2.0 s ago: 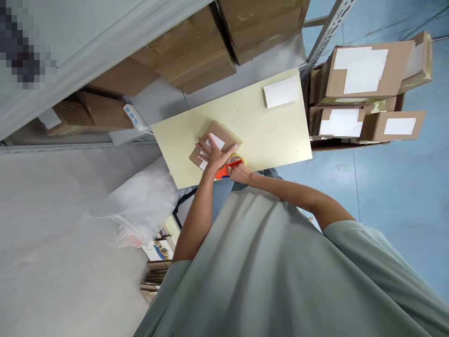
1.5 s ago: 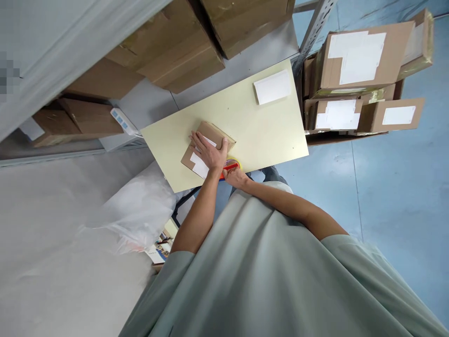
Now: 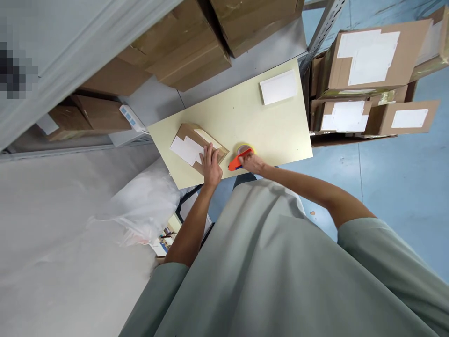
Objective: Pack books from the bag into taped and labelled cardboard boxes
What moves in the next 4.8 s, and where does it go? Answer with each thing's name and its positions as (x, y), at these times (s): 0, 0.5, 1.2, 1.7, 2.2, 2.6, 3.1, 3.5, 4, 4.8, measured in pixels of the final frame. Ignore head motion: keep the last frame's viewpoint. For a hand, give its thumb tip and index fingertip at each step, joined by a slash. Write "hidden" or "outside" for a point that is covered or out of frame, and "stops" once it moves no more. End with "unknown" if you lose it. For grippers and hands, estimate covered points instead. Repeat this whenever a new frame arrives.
small cardboard box: (198, 149) (197, 148) (193, 149) (191, 157) (191, 157) (191, 157) (191, 154) (185, 160) (191, 160) (195, 160)
orange and blue tape dispenser: (241, 157) (235, 133) (229, 139) (168, 93) outside outside stops
left hand: (218, 167)/(219, 148) (220, 169)/(220, 149) (220, 168)/(222, 150) (164, 141)/(163, 131) outside (106, 137)/(118, 134) (181, 132)/(181, 125) (169, 137)/(179, 140) (185, 165)/(186, 160) (189, 158)/(194, 160)
right hand: (246, 160)/(242, 157) (234, 141)/(236, 135) (222, 145)/(230, 140) (169, 119)/(178, 98) (5, 11)/outside (49, 44)/outside (218, 154)/(223, 157) (219, 154)/(216, 153) (216, 151)/(220, 152) (215, 152)/(222, 162)

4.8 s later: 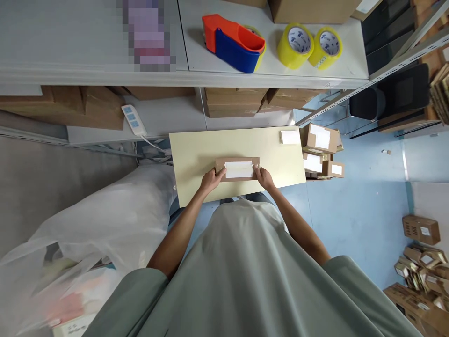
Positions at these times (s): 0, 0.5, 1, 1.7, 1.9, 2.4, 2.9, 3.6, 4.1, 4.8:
small cardboard box: (238, 169) (244, 156) (250, 161) (259, 156) stops
white adhesive label: (290, 137) (290, 137) (290, 137) (290, 137) (290, 137) (290, 137) (290, 137) (290, 135) (297, 131) (277, 135)
left hand: (225, 169)/(221, 173) (234, 172)/(227, 170) (249, 177)/(236, 167) (280, 157)/(273, 138) (281, 157)/(275, 140) (290, 155)/(286, 140) (290, 151)/(286, 141) (291, 148)/(288, 140) (289, 132)/(284, 135) (268, 130)/(266, 135)
right hand: (255, 166)/(255, 175) (265, 165)/(261, 158) (273, 171)/(268, 161) (281, 143)/(277, 139) (281, 143)/(277, 141) (281, 143)/(277, 141) (292, 138)/(294, 139) (295, 139)/(296, 142) (295, 131)/(288, 137) (279, 130)/(283, 138)

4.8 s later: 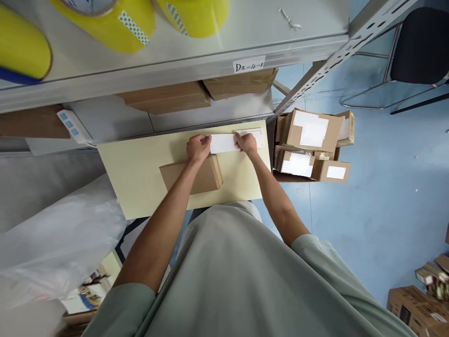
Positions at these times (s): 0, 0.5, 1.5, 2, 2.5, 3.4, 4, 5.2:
white adhesive label: (224, 142) (223, 142) (198, 183) (219, 214) (227, 224) (177, 263) (81, 300) outside
left hand: (209, 137)/(210, 142) (209, 139)/(209, 143) (177, 180)/(184, 185) (199, 233)/(201, 233) (205, 244)/(206, 247) (195, 258)/(197, 263) (125, 278)/(130, 281) outside
right hand: (235, 132)/(237, 145) (234, 131)/(236, 143) (211, 176)/(224, 179) (238, 203)/(247, 199) (244, 209)/(250, 204) (202, 260)/(206, 245) (116, 288)/(125, 277) (11, 278)/(62, 264)

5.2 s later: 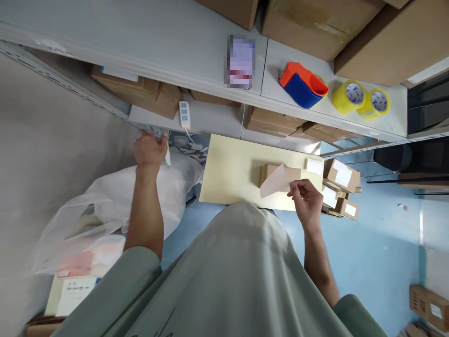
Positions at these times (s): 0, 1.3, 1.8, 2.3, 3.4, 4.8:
white adhesive label: (276, 181) (303, 182) (301, 185) (298, 187) (281, 177) (280, 177)
left hand: (168, 135)/(160, 134) (299, 185)/(288, 186) (298, 187)/(288, 187) (295, 188)/(285, 190) (272, 174)/(269, 176) (270, 175)/(270, 177)
right hand: (291, 182)/(290, 188) (314, 186)/(307, 189) (313, 183)/(307, 189) (310, 188)/(306, 193) (292, 178)/(291, 181) (290, 172)/(287, 173)

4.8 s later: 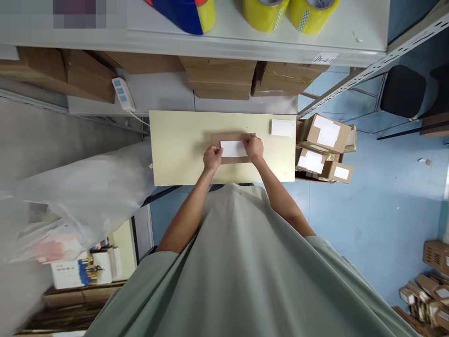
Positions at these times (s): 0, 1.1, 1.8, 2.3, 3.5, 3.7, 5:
small cardboard box: (234, 148) (234, 148) (234, 148) (234, 148) (239, 152) (251, 165) (319, 184)
white adhesive label: (234, 149) (235, 149) (235, 149) (234, 149) (238, 153) (250, 165) (321, 173)
left hand: (221, 148)/(221, 151) (222, 149)/(222, 152) (221, 151)/(222, 153) (222, 154)/(220, 153) (231, 163)/(216, 159) (248, 174)/(237, 172) (311, 188)/(303, 185)
right hand: (244, 141)/(243, 144) (228, 151)/(229, 153) (226, 147)/(228, 149) (223, 147)/(228, 149) (258, 153)/(263, 151) (269, 166)/(270, 166) (343, 188)/(332, 186)

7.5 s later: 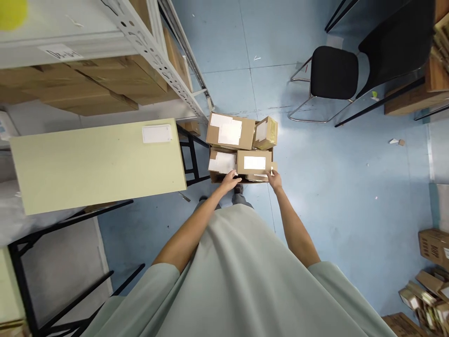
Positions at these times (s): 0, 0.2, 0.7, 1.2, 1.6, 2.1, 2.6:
left hand: (243, 179)/(240, 170) (229, 180)/(229, 173) (164, 210)/(168, 209) (28, 291)/(50, 280) outside outside outside

